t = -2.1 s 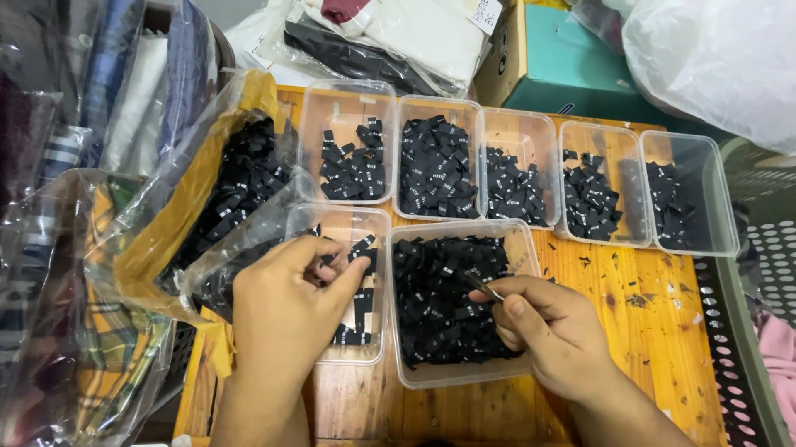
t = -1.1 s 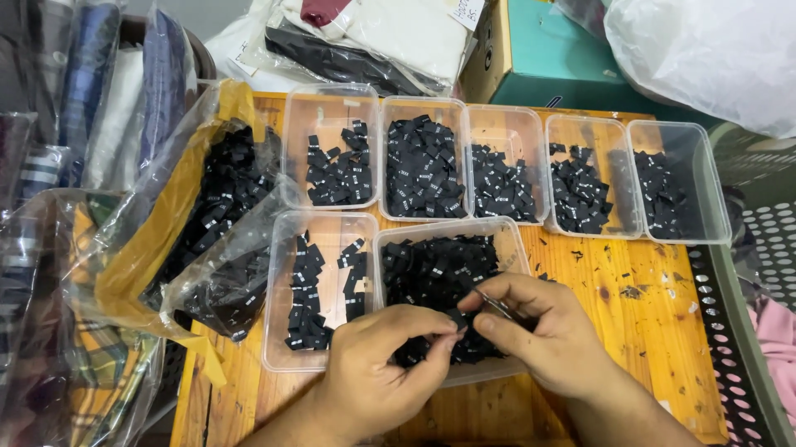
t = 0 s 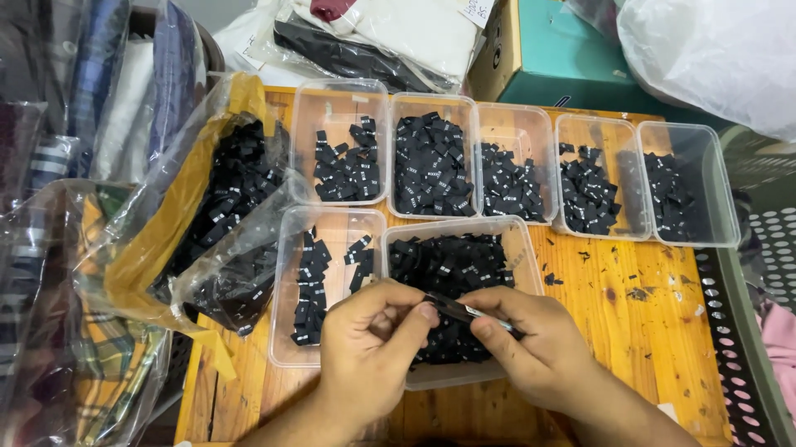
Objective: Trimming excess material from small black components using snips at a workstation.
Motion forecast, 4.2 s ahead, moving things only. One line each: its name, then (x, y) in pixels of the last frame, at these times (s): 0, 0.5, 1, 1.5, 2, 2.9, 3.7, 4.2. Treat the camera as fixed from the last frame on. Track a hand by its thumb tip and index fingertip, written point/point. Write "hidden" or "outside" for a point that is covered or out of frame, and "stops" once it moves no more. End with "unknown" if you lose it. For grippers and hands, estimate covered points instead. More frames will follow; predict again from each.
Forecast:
right hand: (478, 324)/(457, 308) (475, 328)/(456, 313) (476, 329)/(458, 315) (474, 332)/(459, 315) (474, 335)/(459, 315) (474, 335)/(461, 317) (472, 340)/(460, 319) (485, 327)/(469, 310)

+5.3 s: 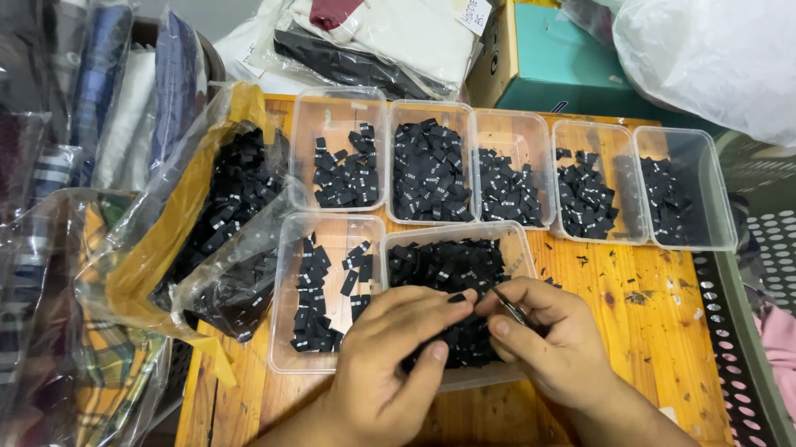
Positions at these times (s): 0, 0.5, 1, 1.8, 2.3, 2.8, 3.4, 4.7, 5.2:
black metal thread snips: (512, 309) (522, 308) (495, 326) (472, 306) (473, 321) (470, 328) stops
small black fabric label: (456, 298) (473, 299) (456, 322) (435, 294) (437, 305) (437, 314) stops
left hand: (439, 340)/(465, 304) (433, 331)/(466, 310) (455, 335)/(471, 323) (430, 313)/(426, 288) (430, 312)/(429, 303) (419, 315)/(425, 312) (429, 324)/(428, 312) stops
right hand: (493, 320)/(484, 317) (496, 311)/(497, 316) (476, 339)/(474, 334) (481, 327)/(466, 314) (473, 341)/(458, 311) (465, 351)/(464, 319) stops

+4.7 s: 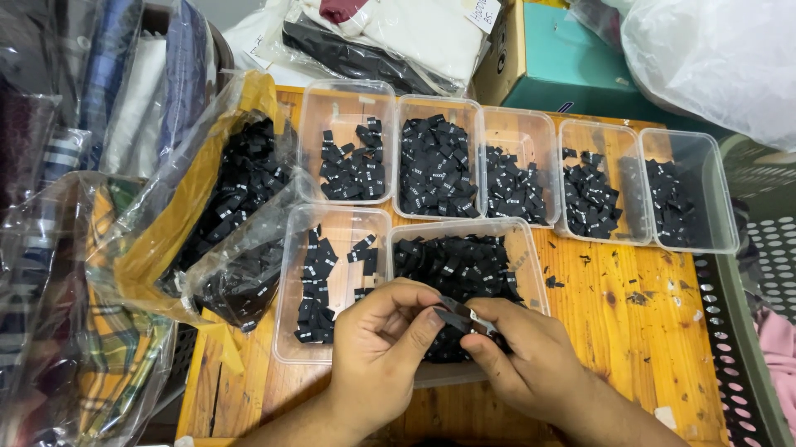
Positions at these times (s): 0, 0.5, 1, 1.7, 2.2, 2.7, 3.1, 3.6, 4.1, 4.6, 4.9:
black metal thread snips: (475, 322) (474, 322) (475, 322) (476, 323) (476, 323) (476, 323) (475, 322) (476, 323) (494, 316) (534, 259) (535, 260)
left hand: (439, 315)/(439, 304) (436, 314)/(436, 302) (436, 314)/(436, 305) (438, 315)/(437, 307) (436, 314)/(435, 308) (435, 314)/(434, 308) (433, 312)/(432, 307) (441, 314)/(441, 314) (442, 314)/(442, 305) (385, 279)/(385, 269) (363, 266)/(366, 263)
right hand: (470, 343)/(467, 314) (470, 342)/(464, 315) (469, 343)/(466, 315) (470, 342)/(468, 315) (472, 342)/(467, 316) (473, 342)/(468, 317) (472, 342)/(465, 316) (471, 341)/(465, 316) (484, 328)/(468, 309) (543, 289)/(512, 270) (543, 287)/(514, 265)

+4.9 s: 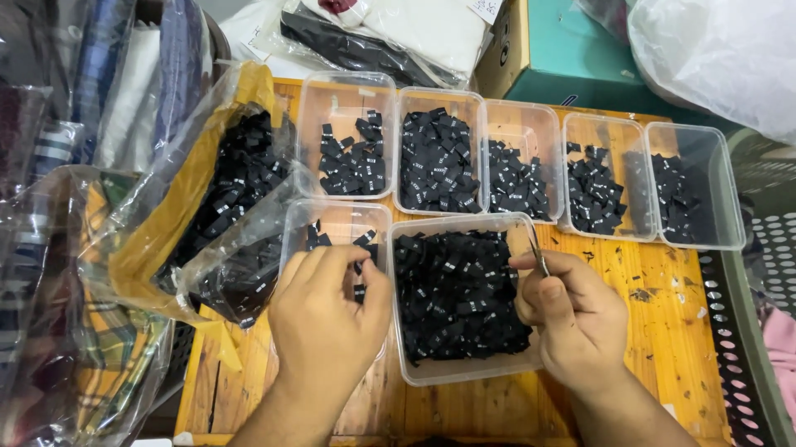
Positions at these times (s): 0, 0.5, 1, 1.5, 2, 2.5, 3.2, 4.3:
black metal thread snips: (540, 257) (546, 261) (545, 265) (548, 266) (531, 269) (514, 300) (517, 302) (514, 308)
small black fabric label: hidden hidden hidden hidden (445, 294) (464, 306) (461, 298) (476, 322)
left hand: (363, 263)/(366, 261) (378, 261)/(360, 236) (463, 378)/(438, 367) (458, 330)/(458, 325) (442, 305)/(443, 282) (451, 318)/(445, 295) (448, 314)/(445, 287) (472, 339)/(475, 321)
right hand: (548, 285)/(518, 262) (555, 287)/(523, 264) (552, 292)/(520, 267) (557, 293)/(524, 269) (539, 294)/(510, 272) (486, 317)/(483, 302) (484, 318)/(481, 303) (486, 317)/(490, 319)

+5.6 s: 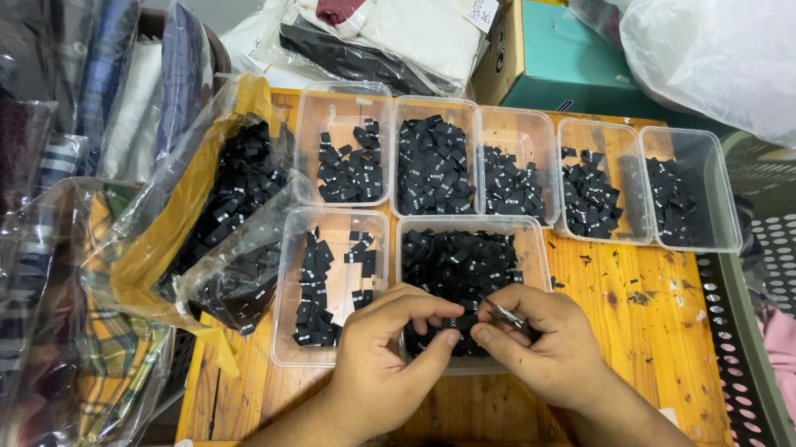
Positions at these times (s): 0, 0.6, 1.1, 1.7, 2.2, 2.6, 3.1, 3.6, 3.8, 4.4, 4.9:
black metal thread snips: (506, 317) (507, 317) (518, 273) (388, 161) (523, 216) (531, 258) (487, 259) (509, 272) (478, 298) (537, 254) (539, 260)
small black fabric label: (466, 322) (465, 320) (487, 276) hidden hidden hidden hidden hidden hidden hidden hidden
left hand: (452, 329)/(460, 311) (451, 330)/(459, 309) (445, 328)/(451, 317) (467, 350)/(466, 356) (399, 295)/(409, 288) (435, 257)/(437, 237) (432, 274)/(437, 255) (430, 275)/(440, 259) (434, 273)/(440, 256) (453, 300)/(463, 268) (460, 297)/(463, 278)
right hand: (476, 331)/(484, 326) (475, 329)/(484, 329) (489, 287)/(495, 282) (371, 179)/(382, 155) (504, 221)/(512, 234) (503, 280)/(524, 279) (475, 275)/(483, 266) (505, 289)/(517, 282) (495, 326)/(506, 300) (486, 300)/(534, 278) (489, 311)/(534, 280)

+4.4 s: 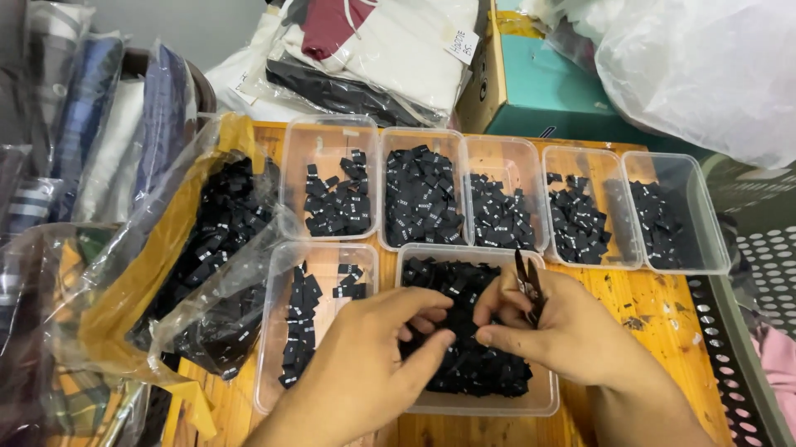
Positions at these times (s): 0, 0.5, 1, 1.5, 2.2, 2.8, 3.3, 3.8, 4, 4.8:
black metal thread snips: (530, 286) (532, 292) (534, 292) (535, 289) (551, 283) (556, 295) (455, 202) (405, 188) (450, 267) (417, 343)
small black fabric label: hidden (461, 325) (461, 324) (466, 336) (466, 318) (466, 323) (416, 233) hidden hidden hidden
left hand: (446, 338)/(454, 304) (453, 335)/(456, 314) (454, 326)/(458, 323) (453, 320)/(453, 320) (476, 349)/(463, 331) (466, 334)/(458, 332) (524, 430)/(472, 442) (382, 319)/(360, 371) (347, 295)/(352, 317) (311, 301)/(318, 311)
right hand: (480, 334)/(528, 311) (483, 347)/(528, 314) (481, 336)/(528, 314) (484, 334)/(532, 310) (483, 322)/(532, 313) (480, 334)/(532, 328) (420, 233)/(464, 224) (378, 209)/(413, 206) (417, 293)/(461, 284) (429, 359)/(440, 345)

